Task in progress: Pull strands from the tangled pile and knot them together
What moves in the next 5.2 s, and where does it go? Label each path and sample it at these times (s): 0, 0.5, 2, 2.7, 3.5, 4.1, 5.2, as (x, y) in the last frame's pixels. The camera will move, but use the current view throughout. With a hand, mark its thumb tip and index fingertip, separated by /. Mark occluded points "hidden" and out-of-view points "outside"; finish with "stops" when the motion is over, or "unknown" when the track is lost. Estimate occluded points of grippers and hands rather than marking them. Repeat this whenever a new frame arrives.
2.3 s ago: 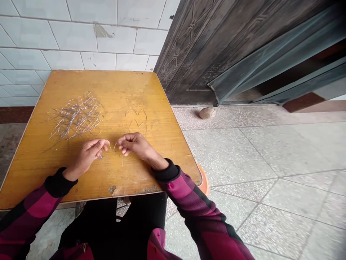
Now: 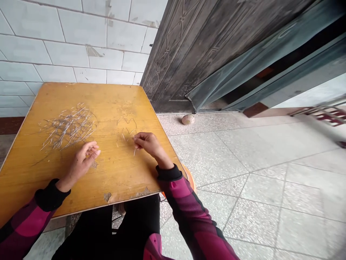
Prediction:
thin silver wire strand: hidden hidden (96, 148) (106, 146) (109, 152) (100, 158) (107, 157)
left hand: (98, 151)/(97, 144) (99, 153)/(98, 148) (94, 150)/(96, 154) (101, 151)/(102, 150) (97, 154)/(94, 158) (100, 161)/(97, 166) (103, 159)/(99, 163)
right hand: (132, 139)/(134, 142) (143, 138)/(141, 135) (111, 149)/(106, 143) (110, 149)/(107, 149) (121, 152)/(121, 155) (146, 139)/(147, 142) (113, 155)/(110, 157)

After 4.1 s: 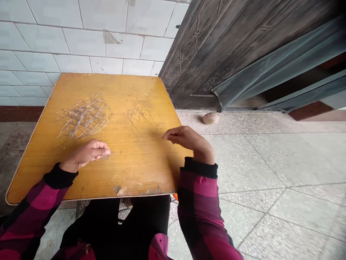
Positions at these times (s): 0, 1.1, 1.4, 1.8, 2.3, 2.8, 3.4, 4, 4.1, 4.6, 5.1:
thin silver wire strand: (112, 150) (119, 150) (120, 151) (117, 147) (116, 145) (115, 146) (114, 143) (117, 144) (117, 144) (116, 141) (116, 149)
left hand: (112, 153)/(109, 158) (116, 152)/(111, 155) (116, 153)/(112, 156) (114, 148)/(110, 149) (108, 141)/(103, 142) (107, 139)/(103, 141) (105, 135)/(106, 140) (116, 147)/(116, 146) (116, 147)/(115, 147) (112, 143)/(112, 142) (116, 149)/(114, 152)
right hand: (163, 135)/(164, 138) (126, 149)/(123, 151) (126, 150)/(122, 152) (123, 151)/(122, 152) (121, 152)/(123, 154) (121, 152)/(122, 154) (123, 150)/(124, 153) (122, 147)/(124, 150) (120, 148)/(123, 151) (122, 147)/(124, 150) (117, 151)/(120, 154)

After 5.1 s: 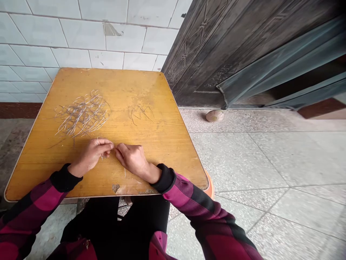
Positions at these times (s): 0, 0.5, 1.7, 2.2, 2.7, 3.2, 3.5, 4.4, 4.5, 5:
left hand: (115, 147)/(113, 150) (110, 152)/(111, 156) (112, 152)/(111, 154) (111, 156)/(111, 159) (111, 155)/(111, 159) (111, 151)/(111, 154) (110, 153)/(109, 157) (111, 153)/(111, 157) (112, 154)/(112, 158) (108, 140)/(108, 142)
right hand: (116, 149)/(119, 152) (120, 149)/(121, 151) (124, 147)/(116, 144) (122, 145)/(120, 145) (120, 148)/(121, 149) (120, 148)/(120, 149) (122, 146)/(121, 148) (117, 142)/(118, 140) (116, 142)/(118, 140) (121, 141)/(121, 139)

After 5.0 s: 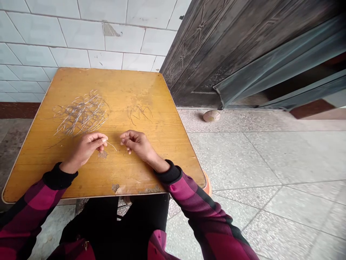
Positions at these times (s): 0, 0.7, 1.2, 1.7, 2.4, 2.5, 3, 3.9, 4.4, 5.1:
thin silver wire strand: (115, 149) (114, 147) (114, 145) (115, 146) (115, 146) (115, 146) (116, 141) (117, 141) (118, 141) (137, 131)
left hand: (108, 140)/(108, 142) (113, 144)/(113, 144) (112, 144)/(112, 147) (118, 150)/(115, 155) (115, 146)/(109, 154) (116, 146)/(109, 154) (109, 137)/(109, 140) (111, 140)/(111, 141) (110, 140)/(112, 134) (111, 145)/(110, 134)
right hand: (121, 141)/(121, 139) (115, 148)/(114, 150) (117, 147)/(117, 150) (116, 141)/(116, 145) (115, 144)/(116, 146) (114, 143)/(116, 146) (122, 135)/(121, 138) (121, 139)/(120, 141) (121, 138)/(120, 140) (145, 126)/(145, 129)

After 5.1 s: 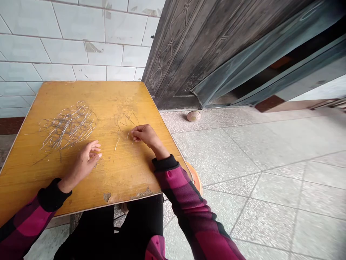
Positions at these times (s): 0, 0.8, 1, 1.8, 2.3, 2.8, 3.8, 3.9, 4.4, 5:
thin silver wire strand: hidden hidden hidden hidden (81, 138) (103, 138) (104, 143) (103, 146) (105, 147) (111, 143)
left hand: (100, 154)/(99, 143) (81, 143)/(84, 140) (82, 144)/(85, 142) (84, 137)/(85, 139) (79, 131)/(80, 131) (94, 143)/(93, 144) (103, 150)/(104, 151) (103, 149)/(104, 152) (103, 149)/(101, 155) (92, 142)/(90, 146)
right hand: (131, 132)/(132, 135) (121, 144)/(118, 148) (125, 137)/(121, 141) (119, 144)/(117, 145) (119, 144)/(117, 145) (117, 138)/(115, 133) (112, 142)/(110, 144) (109, 147)/(106, 148) (109, 147)/(109, 147) (118, 137)/(119, 137)

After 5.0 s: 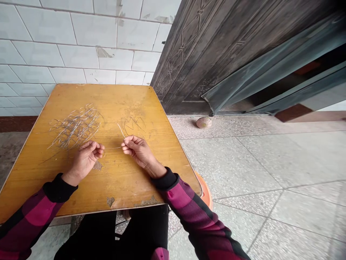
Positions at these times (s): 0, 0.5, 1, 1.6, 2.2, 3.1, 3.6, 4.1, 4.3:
thin silver wire strand: (117, 147) (124, 142) (131, 138) (132, 152) (117, 145) (110, 151) (111, 149) (107, 145) (105, 152)
left hand: (99, 144)/(97, 147) (88, 136)/(87, 142) (83, 137)/(82, 138) (105, 157)/(106, 160) (107, 154)/(108, 157) (110, 154)/(108, 158) (111, 154)/(108, 158) (108, 150)/(105, 154) (106, 150)/(104, 153)
right hand: (125, 141)/(125, 141) (130, 136)/(130, 135) (132, 133)/(133, 132) (132, 136)/(132, 136) (129, 136)/(130, 136) (134, 135)/(134, 132) (129, 139)/(126, 139) (95, 208)/(90, 201) (119, 150)/(113, 149)

